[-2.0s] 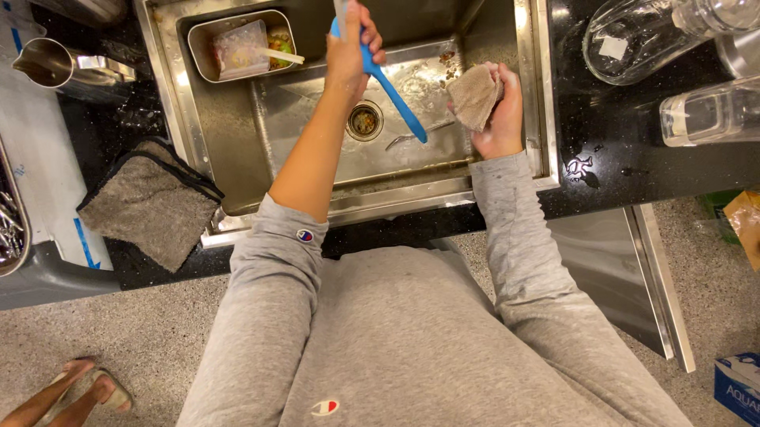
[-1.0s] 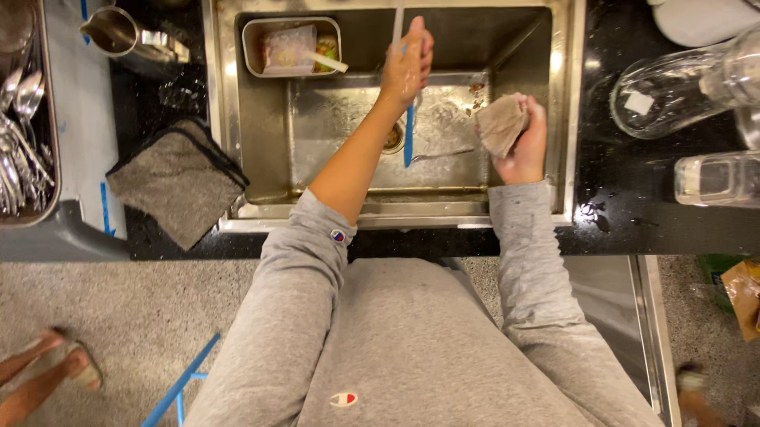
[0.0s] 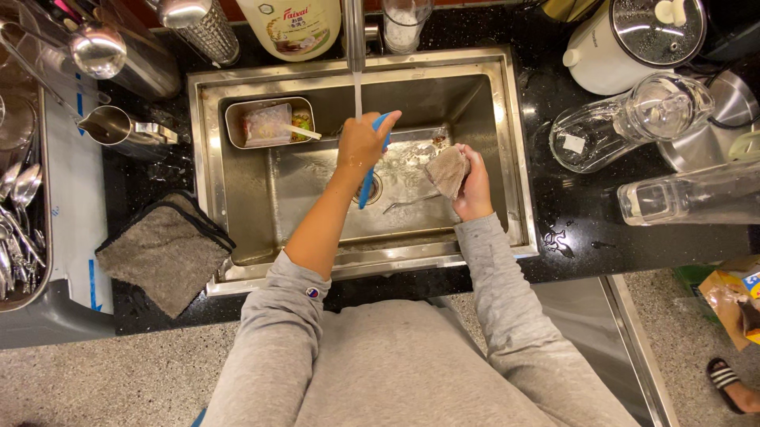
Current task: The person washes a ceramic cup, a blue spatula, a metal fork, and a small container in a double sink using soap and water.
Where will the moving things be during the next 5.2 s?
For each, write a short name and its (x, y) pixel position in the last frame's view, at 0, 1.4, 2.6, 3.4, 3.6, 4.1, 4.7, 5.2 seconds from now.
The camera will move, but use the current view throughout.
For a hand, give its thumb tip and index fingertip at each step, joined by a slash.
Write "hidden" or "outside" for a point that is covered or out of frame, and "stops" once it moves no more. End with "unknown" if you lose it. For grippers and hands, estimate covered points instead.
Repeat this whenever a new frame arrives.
blue silicone spatula: (373, 154) (363, 134) (323, 165) (335, 151) (348, 143) (394, 138) (399, 130) (448, 115)
left hand: (397, 114)/(385, 136) (361, 124)/(361, 113) (313, 150)/(310, 143) (322, 137)/(325, 132) (330, 122)/(337, 121) (318, 111)/(313, 147) (369, 175)/(363, 169) (478, 274)/(476, 270)
right hand: (469, 148)/(459, 146) (408, 36)/(419, 30) (340, 115)/(339, 131) (344, 110)/(338, 108) (342, 149)/(335, 140) (390, 138)/(393, 137) (394, 125)/(398, 127) (451, 106)/(455, 111)

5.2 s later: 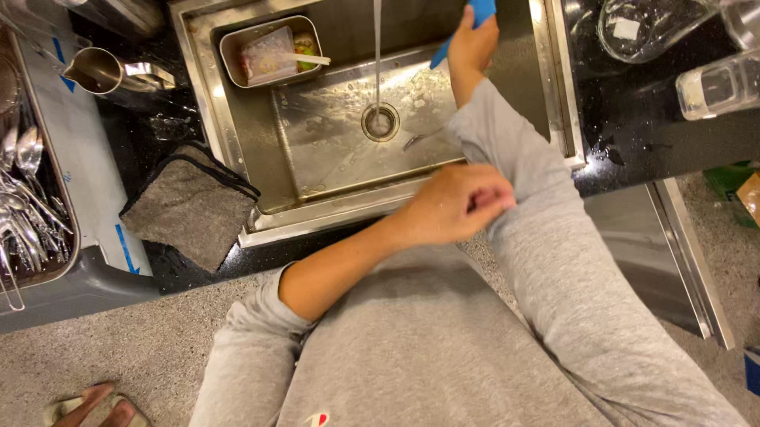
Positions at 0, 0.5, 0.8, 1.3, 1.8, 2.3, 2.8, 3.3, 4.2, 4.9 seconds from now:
blue silicone spatula: (465, 26) (423, 33) (367, 58) (414, 15) (378, 55) (385, 33) (368, 30) (373, 43) (383, 54) (300, 44)
left hand: (507, 208)/(504, 204) (403, 96)/(412, 90) (350, 36)/(341, 24) outside (372, 36)/(390, 63) (396, 66)/(394, 56) (379, 51)/(376, 29) (376, 27)/(374, 14) (369, 18)/(367, 37) (294, 32)/(310, 41)
right hand: (469, 13)/(473, 19) (420, 17)/(431, 22) (357, 30)/(360, 13) (404, 8)/(399, 1) outside outside/(363, 31) outside (430, 25)/(430, 7) (397, 23)/(377, 45) (313, 7)/(330, 54)

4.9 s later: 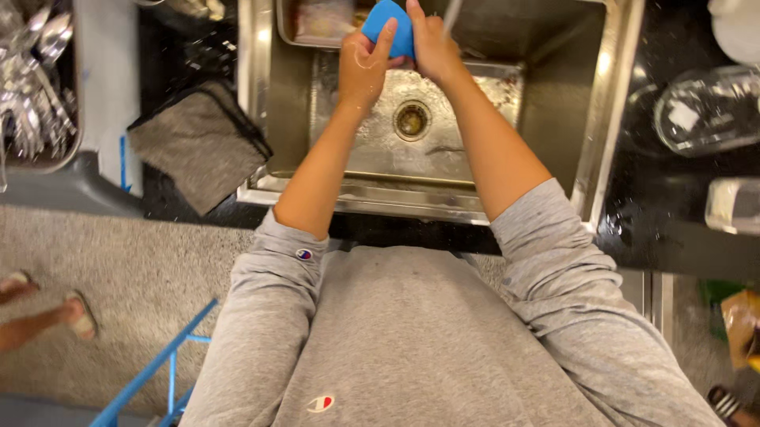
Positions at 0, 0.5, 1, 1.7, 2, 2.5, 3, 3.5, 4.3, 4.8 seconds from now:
blue silicone spatula: (389, 33) (434, 54) (457, 48) (333, 72) (379, 77) (468, 62) (462, 70) (503, 89) (448, 83) (423, 54)
left hand: (392, 21)/(402, 34) (424, 13)/(426, 18) (457, 16)/(455, 8) (303, 49)/(311, 48) (362, 47)/(369, 53) outside/(471, 7) (441, 6)/(460, 21) (484, 40)/outside (422, 56)/(423, 72) (414, 48)/(419, 55)
right hand: (413, 2)/(410, 51) (450, 29)/(421, 62) (469, 47)/(451, 68) (393, 32)/(416, 55) (419, 36)/(418, 18) (464, 91)/(451, 97) (473, 96)/(470, 95) (507, 114)/(496, 121) (468, 102)/(468, 100) (450, 63)/(450, 83)

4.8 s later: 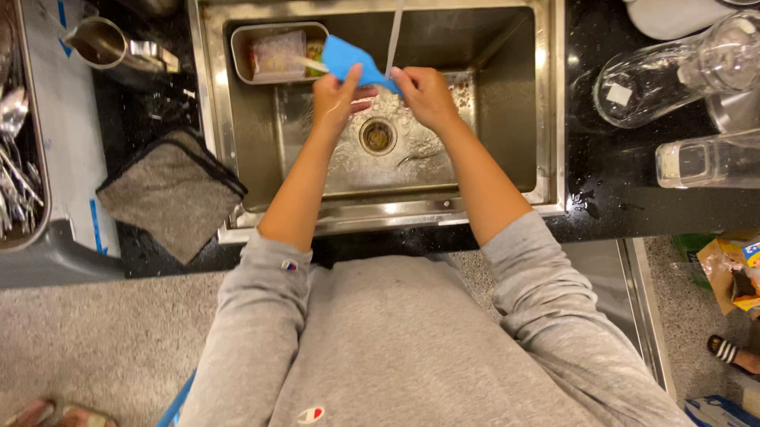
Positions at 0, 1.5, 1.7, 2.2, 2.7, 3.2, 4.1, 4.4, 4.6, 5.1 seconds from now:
blue silicone spatula: (366, 71) (374, 132) (381, 129) (367, 135) (400, 146) (285, 103) (188, 105) (155, 24) outside outside
left hand: (355, 67)/(362, 72) (216, 129)/(245, 109) (217, 130)/(251, 114) (214, 117)/(247, 104) (189, 125)/(225, 108) (291, 111)/(291, 90) (207, 109)/(200, 96) unknown
right hand: (391, 76)/(396, 94) (413, 138)/(415, 141) (422, 135)/(426, 136) (404, 140)/(415, 139) (423, 138)/(431, 136) (348, 131)/(343, 123) (384, 136)/(397, 136) (345, 161)/(334, 132) (322, 147)/(327, 130) (307, 108)/(322, 101)

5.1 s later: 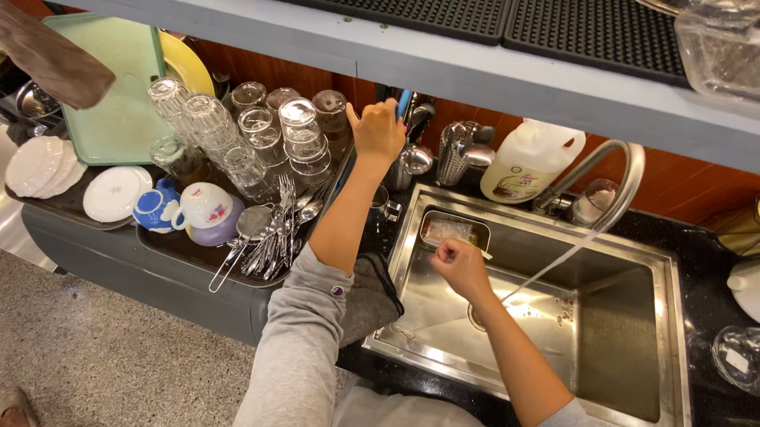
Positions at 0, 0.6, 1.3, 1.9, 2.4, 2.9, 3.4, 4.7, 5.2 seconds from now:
beige dishwashing cloth: (596, 202) (596, 202) hidden hidden hidden hidden hidden (620, 186) (536, 306)
metal fork: (503, 319) (503, 319) (503, 319) (503, 319) (470, 330) (458, 276) (513, 261) (471, 281) (524, 285)
left hand: (397, 120)/(391, 109) (426, 243)/(423, 222) (468, 263)/(470, 252) (450, 276)/(452, 268) (389, 305)/(390, 299) (438, 305)/(434, 296) (497, 271)/(495, 286) (459, 284)/(452, 287) (502, 299)/(499, 303)
right hand: (432, 260)/(445, 261) (593, 405)/(603, 373) (544, 404)/(541, 392) (554, 345)/(550, 350) (467, 339)/(471, 335) (455, 272)/(451, 278) (526, 243)/(514, 245) (605, 191)/(612, 192) (522, 316)/(521, 316)

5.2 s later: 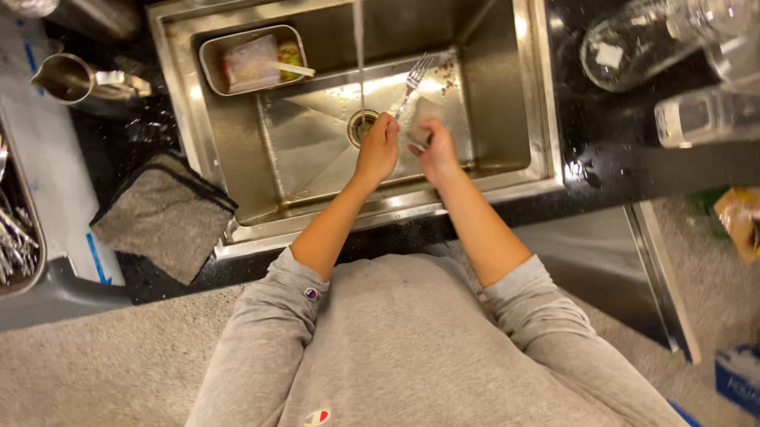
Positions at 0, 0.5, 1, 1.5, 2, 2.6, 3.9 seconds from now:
beige dishwashing cloth: (420, 122) (406, 111) (420, 110) (402, 120) (420, 106) (429, 90) (457, 106)
metal fork: (407, 94) (421, 106) (400, 144) (385, 127) (400, 128) (400, 128) (365, 103)
left hand: (393, 125)/(393, 130) (405, 134)/(402, 142) (392, 155)/(388, 169) (371, 141)/(371, 152) (387, 150)/(384, 145) (375, 158)/(374, 171) (365, 72)/(376, 63)
right hand: (427, 123)/(426, 122) (418, 95)/(411, 94) (422, 73)/(420, 96) (421, 100)/(405, 99) (440, 71)/(430, 94) (422, 71)/(428, 91) (472, 81)/(460, 85)

